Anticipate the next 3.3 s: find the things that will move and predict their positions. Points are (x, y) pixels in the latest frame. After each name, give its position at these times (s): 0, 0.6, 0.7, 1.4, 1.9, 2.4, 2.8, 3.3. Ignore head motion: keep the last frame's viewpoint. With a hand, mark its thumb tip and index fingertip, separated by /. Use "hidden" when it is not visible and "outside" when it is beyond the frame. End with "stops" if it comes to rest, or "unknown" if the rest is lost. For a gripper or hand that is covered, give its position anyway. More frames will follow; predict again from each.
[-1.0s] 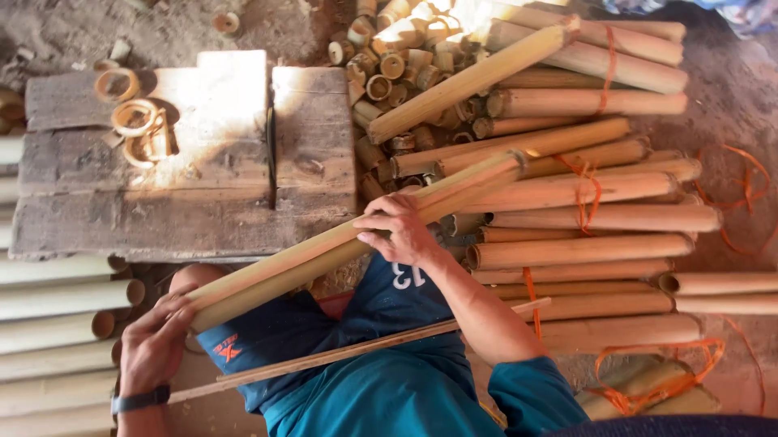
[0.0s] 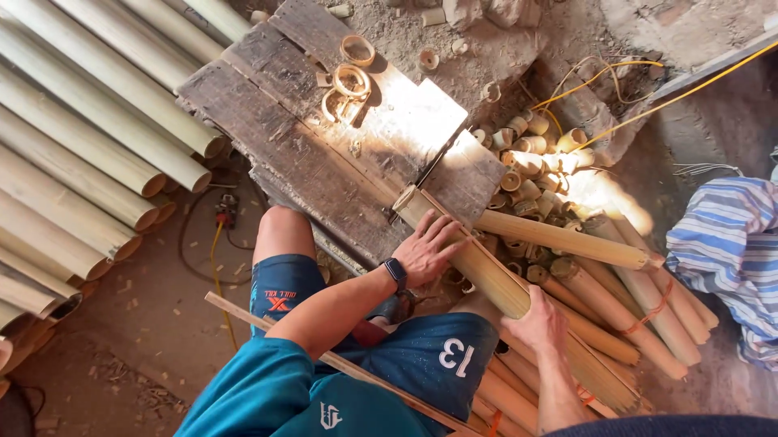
long bamboo tube: (517, 301) (516, 291) (515, 288) (520, 288) (522, 287) (523, 286) (527, 287) (494, 303)
left hand: (447, 262)/(471, 237) (452, 258)/(464, 221) (454, 262)/(463, 221) (458, 266)/(476, 227) (459, 270)/(473, 225) (452, 255)/(471, 222) (463, 266)/(468, 219) (440, 239)/(413, 202)
right hand: (505, 320)/(529, 287) (508, 313)/(535, 289) (507, 314)/(537, 288) (510, 312)/(538, 290) (506, 306)/(534, 287) (510, 303)/(541, 282) (527, 289)/(546, 295) (521, 319)/(522, 327)

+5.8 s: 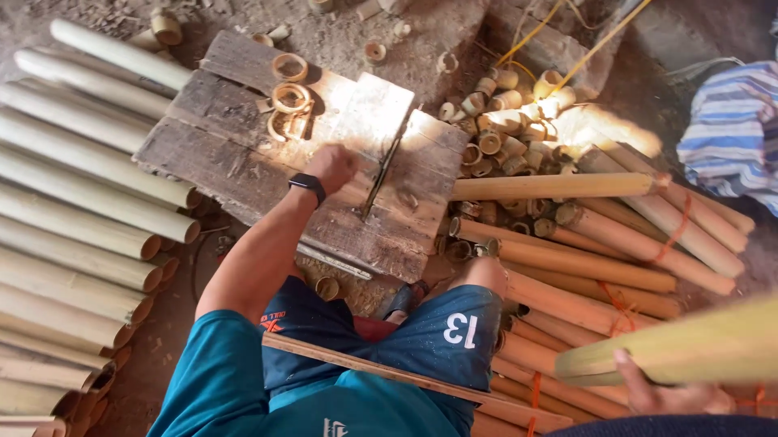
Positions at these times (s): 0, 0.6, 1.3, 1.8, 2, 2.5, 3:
long bamboo tube: (693, 348) (467, 276) (492, 262) (489, 255) stops
left hand: (356, 163)/(353, 156) (443, 229)/(437, 211) (423, 254)/(425, 207) (423, 251)/(424, 202) (426, 248)/(425, 197) (431, 248)/(436, 209) (435, 254)/(438, 212)
right hand: (610, 436)/(637, 398) (505, 344)/(485, 306) (489, 286)/(503, 245) (491, 279)/(501, 236) (493, 278)/(503, 232) (496, 281)/(519, 251) (494, 276)/(517, 245)

